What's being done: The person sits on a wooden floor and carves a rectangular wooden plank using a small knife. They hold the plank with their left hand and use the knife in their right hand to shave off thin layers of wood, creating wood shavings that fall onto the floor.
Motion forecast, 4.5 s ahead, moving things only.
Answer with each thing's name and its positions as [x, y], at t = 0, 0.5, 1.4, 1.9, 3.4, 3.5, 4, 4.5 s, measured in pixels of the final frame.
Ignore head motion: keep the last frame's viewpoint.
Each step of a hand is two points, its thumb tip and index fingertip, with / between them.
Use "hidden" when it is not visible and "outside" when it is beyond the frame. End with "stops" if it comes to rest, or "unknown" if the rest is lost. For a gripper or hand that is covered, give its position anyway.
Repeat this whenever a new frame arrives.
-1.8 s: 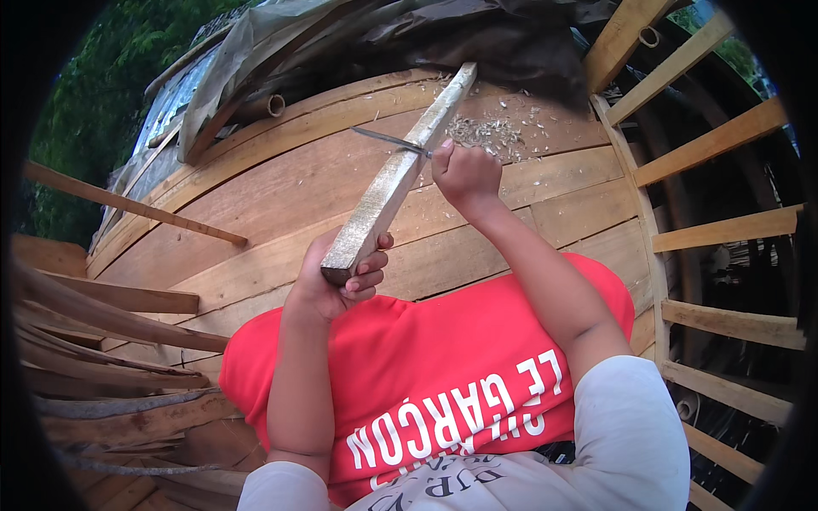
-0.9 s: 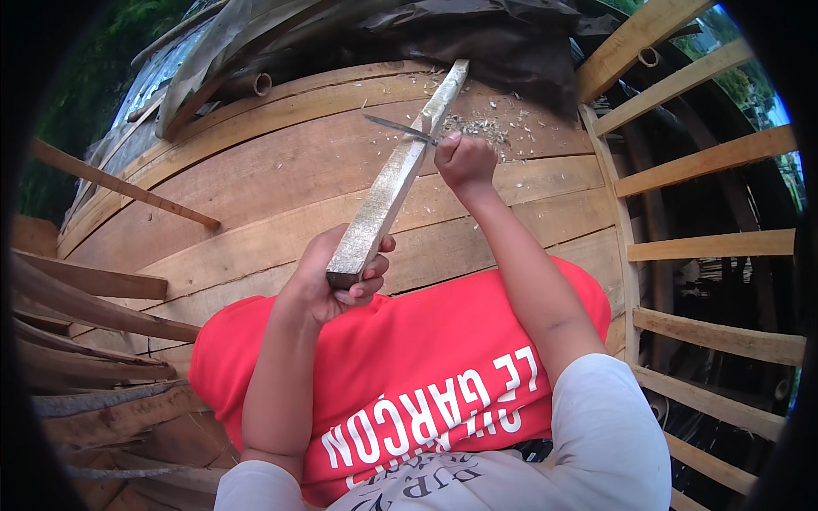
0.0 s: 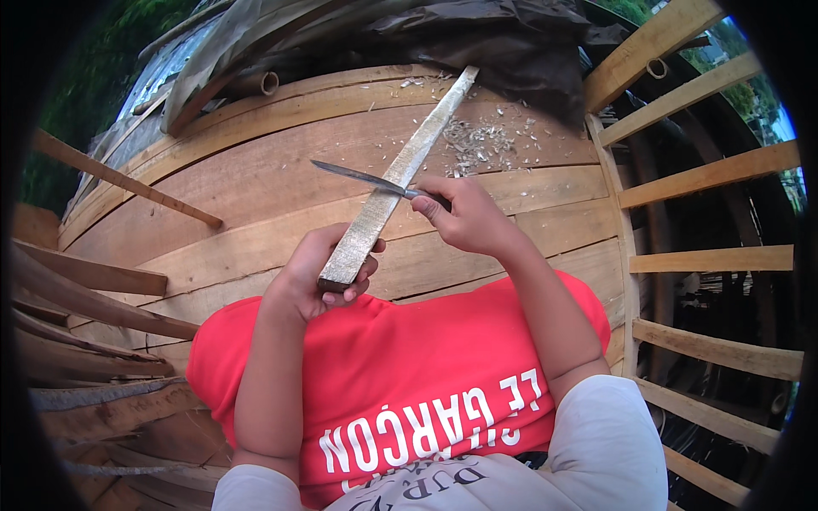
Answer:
long pale wooden plank: [399, 174] [402, 178] [415, 173] [407, 173] [416, 165] [412, 168] [415, 162] [413, 160]
small steel knife: [383, 185] [375, 224] [416, 170] [380, 199] [392, 180] [359, 216] [392, 170] [376, 202]
right hand: [414, 192]/[430, 211] [411, 198]/[422, 216] [454, 166]/[457, 185] [424, 180]/[431, 198] [436, 176]/[439, 195] [415, 194]/[421, 215] [426, 174]/[429, 196] [420, 184]/[422, 202]

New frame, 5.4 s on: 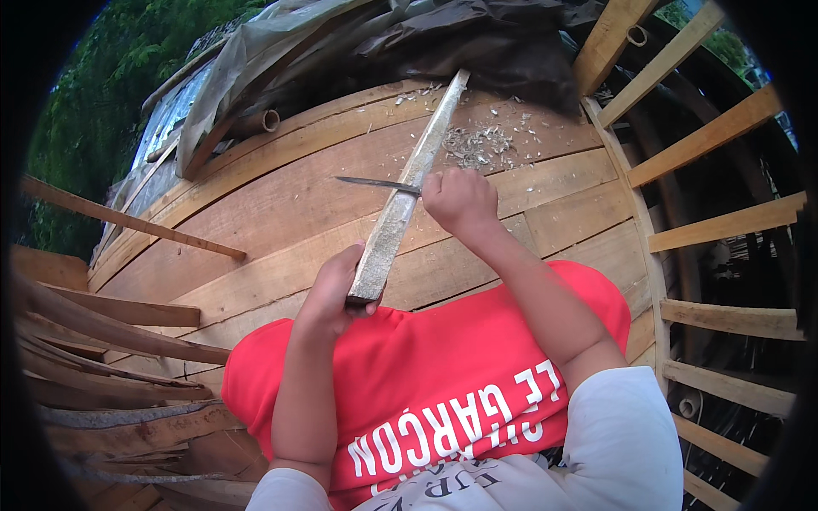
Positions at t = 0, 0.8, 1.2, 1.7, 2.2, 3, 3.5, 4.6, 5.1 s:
small steel knife: [399, 187] [383, 207] [417, 180] [388, 207] [399, 185] [424, 168] [420, 171] [408, 171] [416, 172]
right hand: [424, 183]/[437, 200] [418, 194]/[435, 209] [445, 164]/[455, 178] [419, 190]/[435, 203] [430, 184]/[445, 200] [454, 161]/[464, 176] [441, 173]/[450, 186] [439, 170]/[449, 185] [446, 159]/[455, 175]

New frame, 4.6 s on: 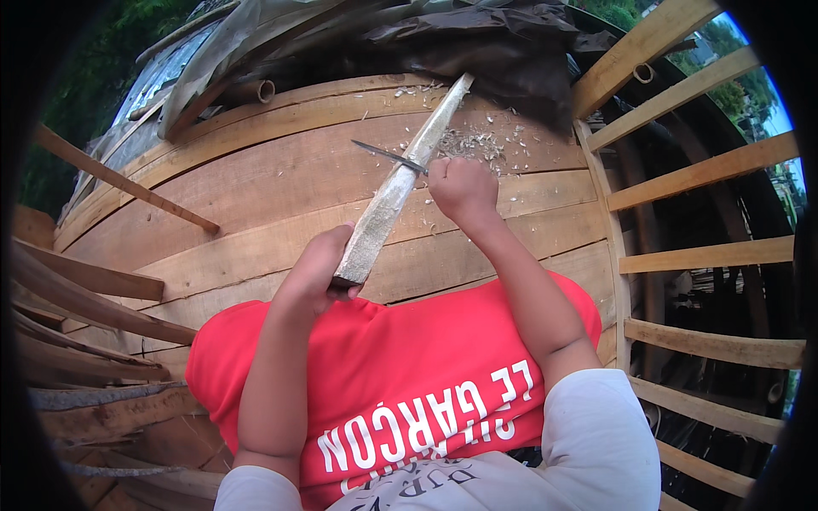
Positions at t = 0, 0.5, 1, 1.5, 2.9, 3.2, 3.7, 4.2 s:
long pale wooden plank: [401, 179] [414, 177] [413, 175] [409, 171] [411, 169] [410, 167] [414, 165] [409, 177]
small steel knife: [406, 162] [414, 164] [410, 168] [365, 196] [375, 185] [387, 173] [413, 155] [438, 186]
right hand: [439, 165]/[443, 182] [447, 156]/[451, 174] [447, 164]/[448, 182] [418, 175]/[423, 193] [418, 175]/[423, 193] [429, 167]/[432, 184] [450, 149]/[452, 163] [450, 198]/[456, 197]

